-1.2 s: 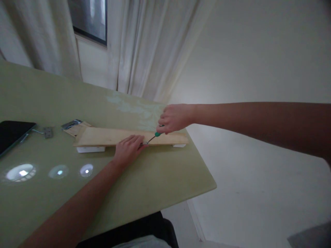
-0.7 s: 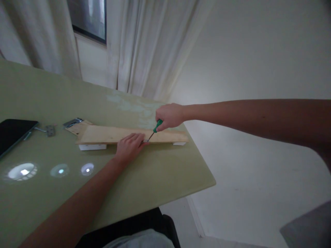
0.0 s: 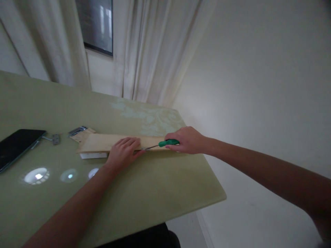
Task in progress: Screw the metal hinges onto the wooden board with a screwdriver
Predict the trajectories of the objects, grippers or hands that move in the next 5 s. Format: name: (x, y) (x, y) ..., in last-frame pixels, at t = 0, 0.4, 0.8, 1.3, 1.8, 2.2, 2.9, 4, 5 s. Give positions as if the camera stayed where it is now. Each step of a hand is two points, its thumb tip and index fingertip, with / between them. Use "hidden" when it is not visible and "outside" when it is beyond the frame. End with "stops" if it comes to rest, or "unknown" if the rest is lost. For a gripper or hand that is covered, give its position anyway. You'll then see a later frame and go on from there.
green-handled screwdriver: (163, 143) (159, 141) (159, 142) (151, 138) (155, 139) (167, 123) (166, 137) (171, 149) (180, 134)
left hand: (144, 150)/(140, 144) (143, 150)/(140, 146) (144, 150)/(140, 145) (144, 150)/(141, 146) (144, 150)/(141, 146) (143, 151)/(146, 149) (144, 150)/(145, 151) (145, 151)/(144, 152) (119, 134)/(115, 128)
right hand: (167, 146)/(168, 142) (163, 144)/(165, 142) (163, 143)/(165, 141) (156, 138)/(157, 135) (159, 138)/(161, 135) (167, 125)/(168, 126) (166, 140)/(167, 141) (173, 151)/(171, 149) (180, 135)/(177, 135)

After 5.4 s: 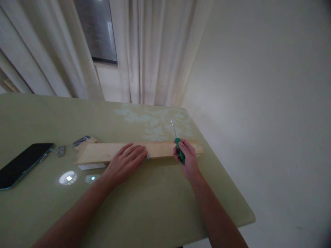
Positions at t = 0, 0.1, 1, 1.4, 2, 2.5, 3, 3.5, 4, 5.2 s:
green-handled screwdriver: (177, 141) (173, 146) (171, 160) (173, 154) (171, 160) (172, 155) (173, 160) stops
left hand: (140, 160)/(147, 154) (140, 159)/(148, 155) (138, 159)/(141, 152) (138, 159)/(141, 153) stops
right hand: (178, 142)/(175, 144) (175, 147)/(173, 147) (172, 161)/(170, 158) (173, 156)/(172, 155) (173, 161)/(171, 160) (172, 157)/(171, 156) (173, 160)/(171, 160) stops

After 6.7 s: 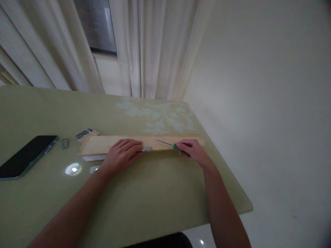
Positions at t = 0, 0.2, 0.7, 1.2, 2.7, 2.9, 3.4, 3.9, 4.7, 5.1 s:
green-handled screwdriver: (175, 146) (174, 151) (173, 159) (174, 153) (170, 141) (159, 133) (153, 129) (150, 131) (141, 129) (143, 133)
right hand: (176, 145)/(176, 149) (174, 149)/(175, 154) (174, 158)/(175, 163) (173, 152)/(175, 157) (171, 136)/(176, 132) (156, 123)/(160, 121) (148, 123)/(153, 122) (145, 126)/(149, 125) (130, 122)/(135, 119) (138, 127)/(139, 126)

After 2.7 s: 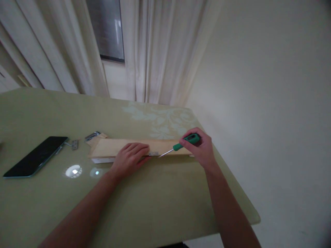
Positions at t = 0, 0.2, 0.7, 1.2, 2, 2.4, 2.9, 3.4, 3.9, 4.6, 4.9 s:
green-handled screwdriver: (178, 146) (168, 138) (162, 134) (159, 136) (151, 133) (154, 137) (154, 134) (155, 136) (157, 137) (156, 132) (155, 133)
left hand: (149, 156)/(150, 151) (149, 156)/(150, 151) (148, 156)/(150, 150) (149, 155)/(150, 150) (149, 156)/(149, 151) (149, 155)/(149, 151) (149, 155)/(149, 151) (149, 156)/(150, 150) (150, 154)/(150, 151) (150, 148)/(153, 150) (151, 147)/(155, 148)
right hand: (178, 141)/(183, 138) (165, 128)/(169, 126) (157, 128)/(162, 127) (155, 131)/(159, 129) (142, 127)/(146, 124) (149, 131)/(150, 130) (152, 128)/(152, 125) (154, 127)/(152, 122) (153, 128)/(151, 123) (148, 128)/(149, 119) (149, 129)/(145, 116)

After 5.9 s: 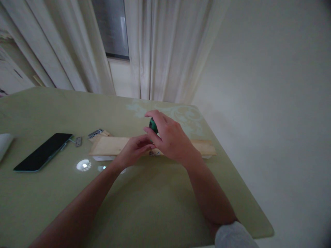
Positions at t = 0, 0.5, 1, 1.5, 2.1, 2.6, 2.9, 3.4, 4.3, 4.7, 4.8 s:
right hand: (148, 129)/(144, 118) (149, 130)/(141, 114) (148, 130)/(141, 109) (146, 129)/(149, 107) (146, 126)/(148, 108) (143, 127)/(148, 107) (143, 126)/(147, 108) (144, 127)/(146, 111) (143, 126)/(151, 108) (145, 124)/(150, 111) (145, 124)/(150, 111)

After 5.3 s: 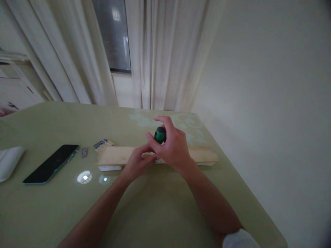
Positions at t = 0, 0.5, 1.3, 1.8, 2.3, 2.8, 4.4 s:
green-handled screwdriver: (160, 137) (161, 138) (161, 136) (184, 133) (166, 139) (167, 142) (168, 149)
left hand: (158, 154)/(159, 153) (157, 152)/(157, 154) (155, 160)/(156, 158) (107, 139)/(105, 137) (98, 143)/(94, 145) (163, 161)/(164, 151) (161, 166)/(171, 155)
right hand: (149, 133)/(154, 120) (149, 133)/(154, 120) (150, 132)/(153, 122) (181, 118)/(187, 110) (159, 131)/(163, 129) (161, 138)/(162, 137) (168, 148)/(173, 143)

